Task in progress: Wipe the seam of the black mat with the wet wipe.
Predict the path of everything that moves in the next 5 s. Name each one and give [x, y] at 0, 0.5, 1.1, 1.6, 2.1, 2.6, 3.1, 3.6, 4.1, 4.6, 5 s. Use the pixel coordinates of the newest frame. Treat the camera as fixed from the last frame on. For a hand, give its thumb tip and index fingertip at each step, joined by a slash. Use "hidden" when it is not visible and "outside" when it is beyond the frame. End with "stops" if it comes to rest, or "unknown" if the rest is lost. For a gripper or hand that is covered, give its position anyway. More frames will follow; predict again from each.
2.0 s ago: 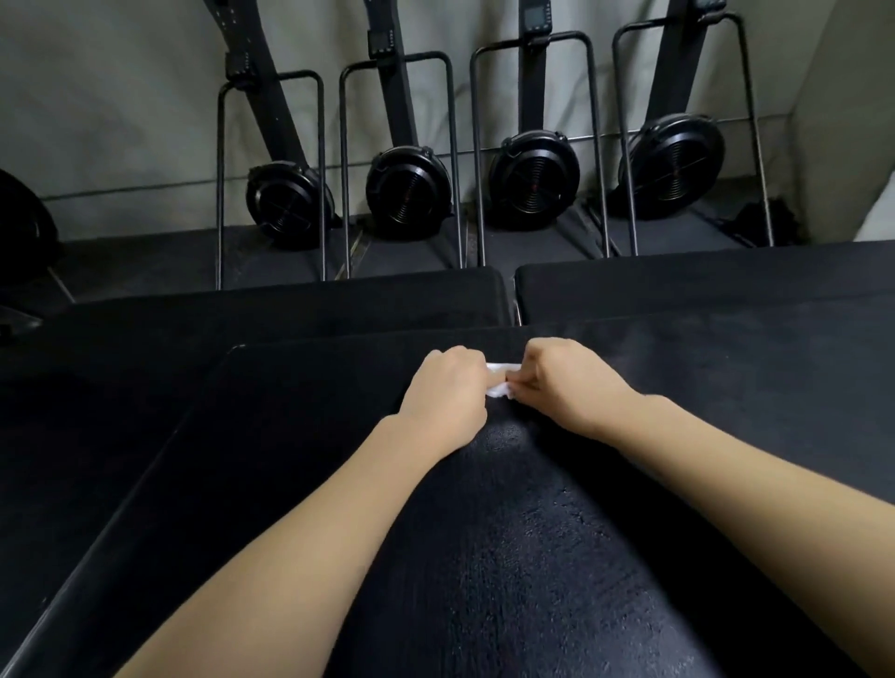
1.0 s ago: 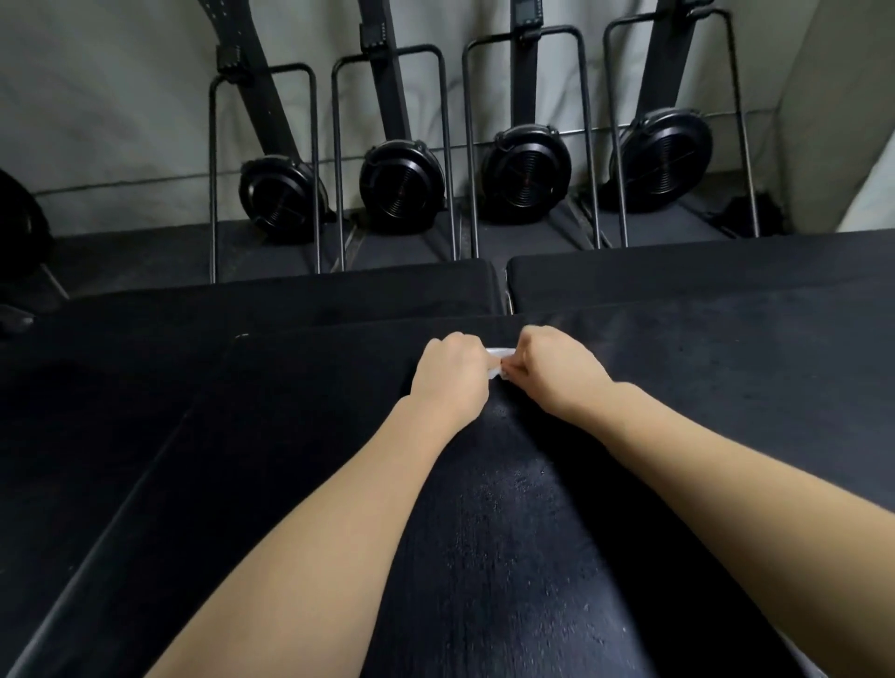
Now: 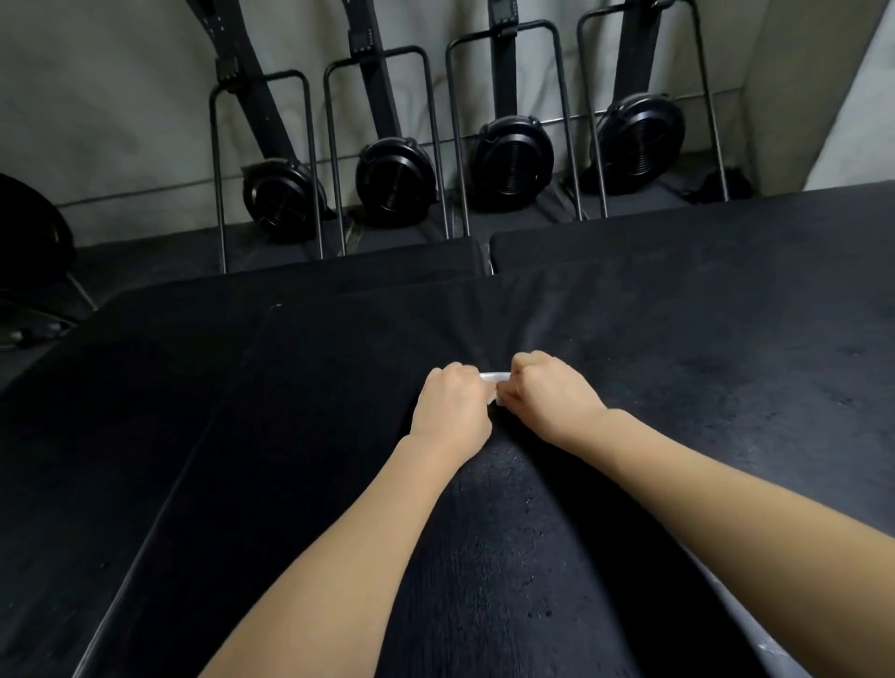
white wet wipe: [494, 383] [507, 428] [528, 522] [528, 514] [537, 562] [548, 601] [566, 642] outside outside outside outside
left hand: [469, 401]/[491, 393] [492, 431]/[523, 426] [494, 535]/[515, 556] [508, 526]/[532, 533] [527, 564]/[540, 561] [521, 595]/[559, 591] [552, 638]/[566, 642] outside outside outside outside
right hand: [505, 390]/[529, 398] [513, 423]/[528, 431] [536, 543]/[550, 550] [537, 517]/[548, 519] [540, 567]/[534, 545] [552, 598]/[545, 581] [567, 645]/[561, 623] outside outside outside outside

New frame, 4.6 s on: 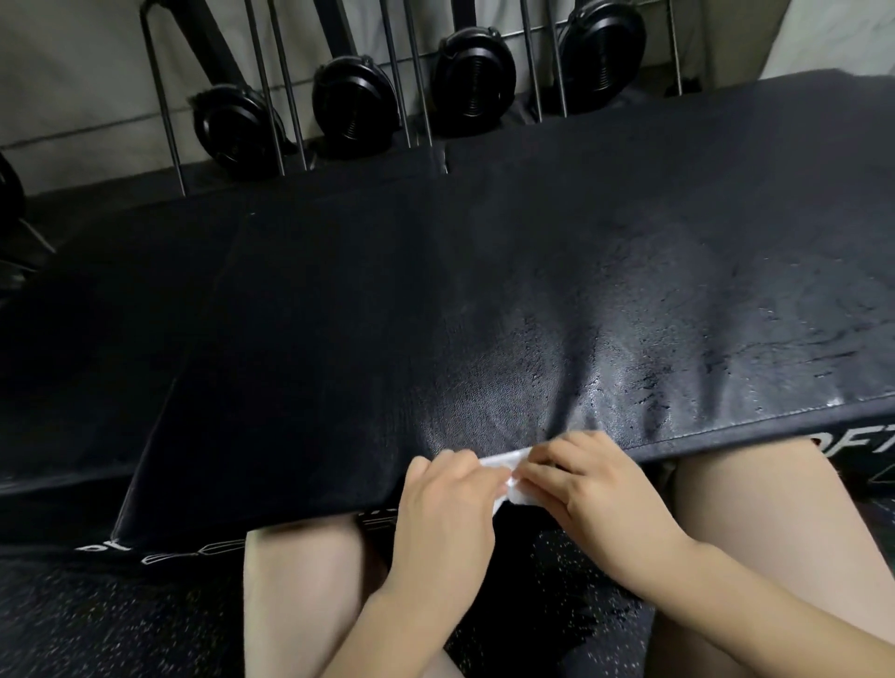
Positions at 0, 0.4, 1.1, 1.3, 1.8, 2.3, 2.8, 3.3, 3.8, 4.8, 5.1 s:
white wet wipe: [510, 477] [488, 432] [411, 487] [403, 493] [538, 467] [388, 499] [561, 468] [549, 392] [559, 414] [526, 337] [534, 349]
left hand: [497, 483]/[509, 486] [472, 437]/[492, 437] [400, 503]/[415, 499] [390, 498]/[398, 511] [524, 480]/[536, 485] [377, 509]/[390, 518] [549, 481]/[562, 486] [515, 404]/[539, 407] [544, 420]/[553, 429] [501, 339]/[524, 339] [512, 348]/[528, 347]
right hand: [516, 482]/[516, 471] [495, 434]/[499, 432] [428, 493]/[435, 500] [423, 501]/[428, 510] [552, 487]/[556, 489] [414, 508]/[414, 519] [578, 491]/[577, 493] [556, 395]/[563, 400] [564, 424]/[567, 425] [535, 343]/[530, 345] [542, 355]/[539, 358]

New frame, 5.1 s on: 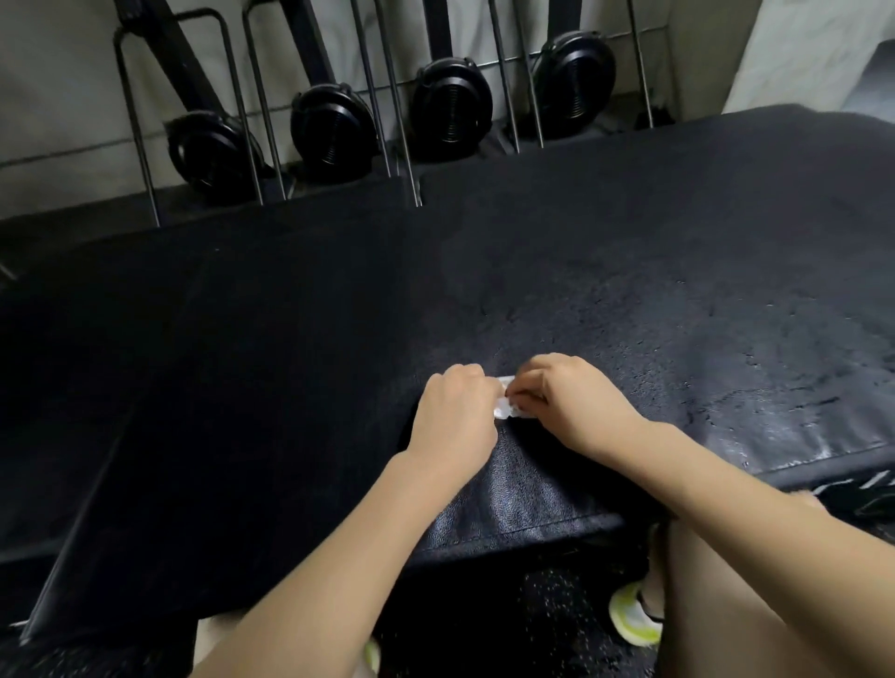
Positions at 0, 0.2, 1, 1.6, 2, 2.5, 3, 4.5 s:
white wet wipe: [508, 398] [524, 445] [535, 508] [485, 341] [496, 374] [469, 288] [476, 307] [457, 266]
left hand: [484, 400]/[501, 397] [485, 495]/[510, 483] [518, 524]/[542, 510] [463, 341]/[488, 348] [464, 387]/[484, 397] [451, 288]/[462, 295] [445, 318]/[464, 323] [432, 267]/[446, 272]
right hand: [517, 404]/[514, 407] [534, 461]/[531, 458] [544, 514]/[538, 508] [489, 342]/[497, 352] [503, 374]/[507, 387] [477, 291]/[478, 299] [488, 309]/[493, 319] [472, 270]/[470, 279]

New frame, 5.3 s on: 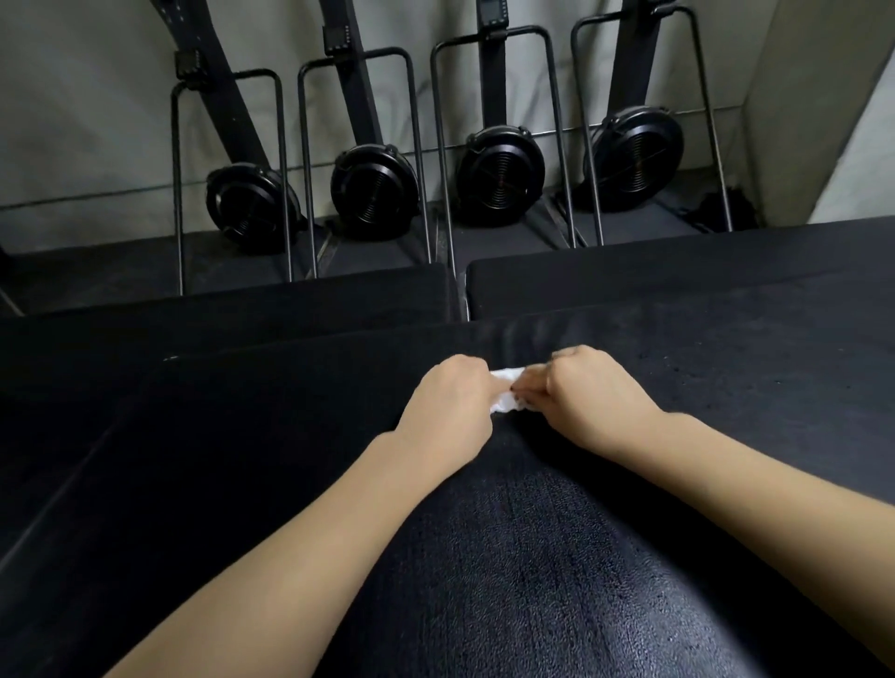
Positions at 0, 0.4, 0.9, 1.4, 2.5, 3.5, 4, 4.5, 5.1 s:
white wet wipe: [508, 390] [482, 336] [509, 324] [569, 372] [642, 501] [706, 635] [717, 654] outside outside
left hand: [478, 390]/[482, 400] [447, 340]/[461, 348] [486, 324]/[496, 336] [537, 375]/[542, 381] [604, 511]/[626, 497] [661, 652]/[694, 645] outside outside outside
right hand: [526, 391]/[525, 398] [499, 343]/[498, 355] [526, 324]/[511, 327] [579, 374]/[578, 385] [657, 517]/[644, 524] [720, 661]/[691, 667] [733, 677]/[719, 676] outside outside

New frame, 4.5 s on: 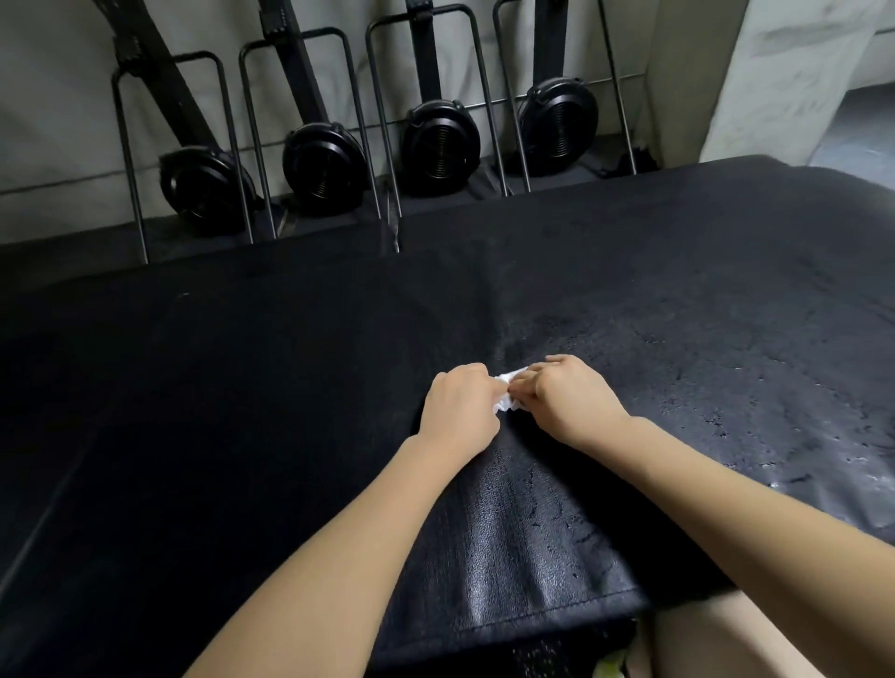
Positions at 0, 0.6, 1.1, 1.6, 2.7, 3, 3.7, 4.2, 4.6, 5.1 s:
white wet wipe: [508, 390] [549, 561] [563, 669] outside outside outside outside outside outside outside
black padded mat: [538, 375] [538, 375] [538, 375] [538, 375] [538, 375] [538, 375] [538, 375] [538, 375] [538, 375] [509, 335]
left hand: [482, 398]/[489, 407] [504, 516]/[523, 514] [511, 532]/[538, 522] [514, 534]/[540, 529] [550, 653]/[537, 671] [470, 667]/outside [579, 647]/[578, 663] [422, 541]/[439, 535] outside/[406, 591] [331, 620]/[355, 582]
right hand: [530, 402]/[525, 408] [554, 507]/[549, 511] [557, 522]/[567, 548] [555, 522]/[559, 540] [567, 638]/[565, 624] [487, 653]/[496, 651] [585, 631]/[590, 621] [450, 555]/[462, 553] [516, 659]/[505, 573] [523, 569]/[503, 518]

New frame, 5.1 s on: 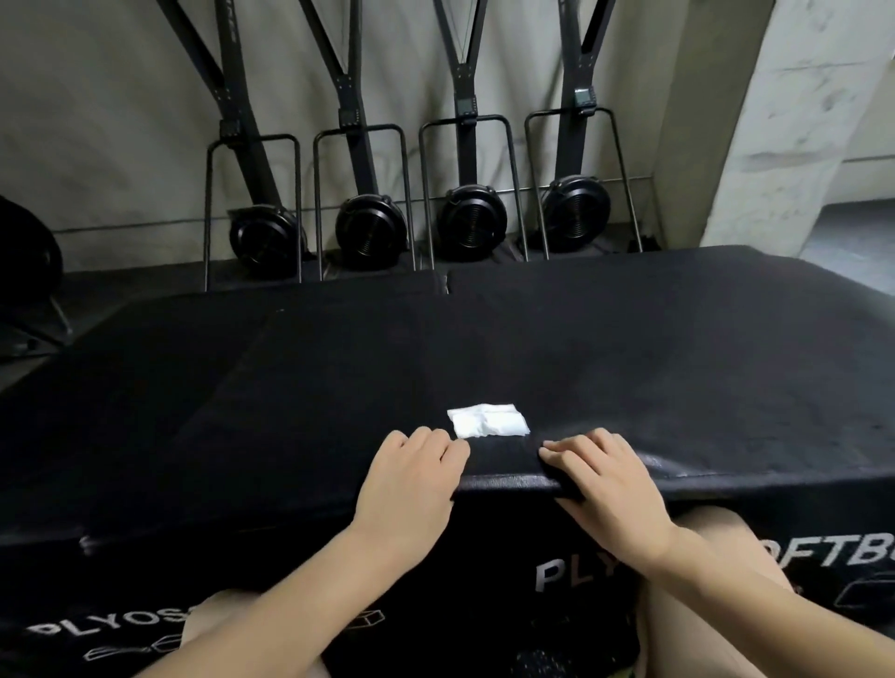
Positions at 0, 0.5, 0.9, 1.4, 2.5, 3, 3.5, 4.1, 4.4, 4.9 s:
white wet wipe: [488, 421] [488, 421] [488, 421] [282, 483] [486, 490] [483, 465] [489, 463] [493, 481] [489, 488] [481, 511]
black padded mat: [538, 363] [475, 367] [480, 395] stops
left hand: [428, 508]/[449, 478] [300, 512]/[315, 473] [271, 612]/[288, 566] [323, 476]/[329, 459] [475, 514]/[480, 522] [458, 503]/[479, 494] [460, 438]/[487, 467] [456, 504]/[456, 464] [458, 516]/[480, 495] [480, 563]/[475, 556]
right hand: [560, 493]/[548, 450] [419, 493]/[412, 457] [397, 583]/[381, 535] [344, 481]/[344, 464] [486, 509]/[485, 509] [488, 497]/[482, 494] [502, 476]/[498, 473] [504, 493]/[520, 502] [499, 510]/[499, 496] [494, 564]/[486, 549]

